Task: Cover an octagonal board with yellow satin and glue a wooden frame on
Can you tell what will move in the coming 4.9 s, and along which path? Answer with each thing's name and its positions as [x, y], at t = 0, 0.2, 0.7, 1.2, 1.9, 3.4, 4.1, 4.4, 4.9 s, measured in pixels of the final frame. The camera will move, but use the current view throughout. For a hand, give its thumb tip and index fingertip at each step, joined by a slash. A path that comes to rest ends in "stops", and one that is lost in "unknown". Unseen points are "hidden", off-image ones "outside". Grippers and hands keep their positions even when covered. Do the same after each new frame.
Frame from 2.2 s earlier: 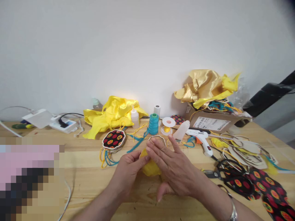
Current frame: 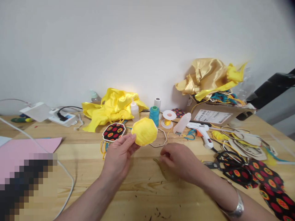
yellow satin-covered octagonal board: [145, 131] [144, 131] [159, 155] [164, 172] stops
short yellow cord: [158, 163] [157, 161] [166, 150] [164, 147] [161, 147] [160, 150] [159, 154] [154, 147] [157, 155]
left hand: [137, 134]/[137, 134] [136, 134]/[136, 134] [154, 150]/[152, 152] [156, 161]/[151, 175] [156, 156]/[157, 153] [160, 158]/[161, 163] [160, 155]/[160, 161] [155, 149]/[156, 152] [149, 154]/[160, 145]
right hand: [165, 156]/[164, 160] [163, 163]/[164, 165] [167, 157]/[168, 160] [162, 143]/[164, 147] [161, 142]/[163, 150] [156, 147]/[161, 155] [161, 139]/[161, 149] [155, 153]/[158, 162] [161, 156]/[160, 162]

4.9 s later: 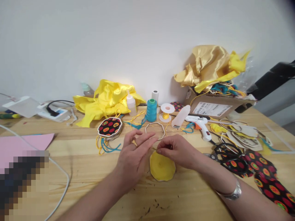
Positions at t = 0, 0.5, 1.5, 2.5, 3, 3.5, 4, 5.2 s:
yellow satin-covered octagonal board: [163, 166] [163, 166] [160, 153] [158, 151] stops
short yellow cord: [154, 149] [157, 141] [159, 143] [156, 156] [155, 159] stops
left hand: [146, 148]/[157, 139] [148, 146]/[151, 148] [147, 142]/[144, 147] [152, 157]/[159, 152] [149, 159]/[155, 158] [150, 161]/[155, 161] [151, 158]/[156, 159] [152, 159]/[156, 162]
right hand: [159, 150]/[158, 155] [166, 141]/[164, 147] [178, 151]/[173, 149] [160, 157]/[159, 158] [161, 163]/[162, 164] stops

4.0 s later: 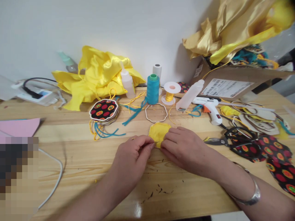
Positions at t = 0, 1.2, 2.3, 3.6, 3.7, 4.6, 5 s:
translucent squeeze glue bottle: [190, 96] [190, 96] [190, 96] [206, 123] [204, 135] [189, 92] [191, 94]
right hand: [166, 146]/[165, 150] [165, 147]/[164, 150] [164, 142]/[166, 145] [199, 133]/[189, 126] [197, 140]/[190, 127] [180, 100]/[182, 96] [208, 105]/[213, 109]

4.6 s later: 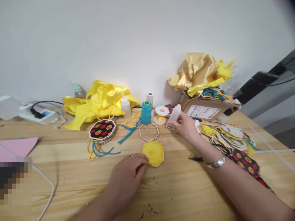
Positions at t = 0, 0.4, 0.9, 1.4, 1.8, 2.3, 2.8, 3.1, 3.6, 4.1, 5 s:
white hot glue gun: [197, 124] [192, 123] [193, 124] [214, 116] [235, 121] [179, 157] [185, 165] [182, 172] [180, 171] stops
right hand: [169, 121]/[171, 118] [192, 125]/[196, 129] [192, 129]/[199, 135] [210, 124]/[211, 131] [229, 137]/[222, 131] [180, 168]/[174, 161] [182, 186]/[187, 175] [178, 188]/[182, 178] [174, 180]/[181, 176] [173, 179]/[181, 174] [174, 180]/[181, 173]

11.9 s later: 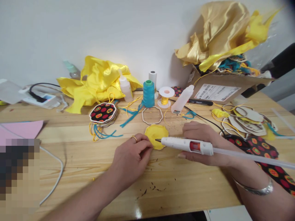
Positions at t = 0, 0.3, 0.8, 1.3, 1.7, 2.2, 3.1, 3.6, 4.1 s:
white hot glue gun: [189, 145] [189, 144] [188, 143] [189, 142] [189, 140] [189, 140] [202, 126] [198, 122] [200, 125]
left hand: [149, 148]/[155, 149] [142, 150]/[153, 147] [143, 151]/[155, 149] [142, 149]/[153, 146] [143, 151]/[156, 148] [141, 147]/[151, 143] [140, 133]/[134, 149] [140, 135]/[150, 127] [141, 132]/[149, 125]
right hand: [179, 154]/[195, 153] [179, 153]/[194, 150] [179, 152]/[194, 150] [180, 150]/[194, 149] [179, 150]/[193, 148] [180, 148]/[194, 148] [202, 138]/[197, 138] [194, 132]/[193, 133] [198, 136]/[198, 137]

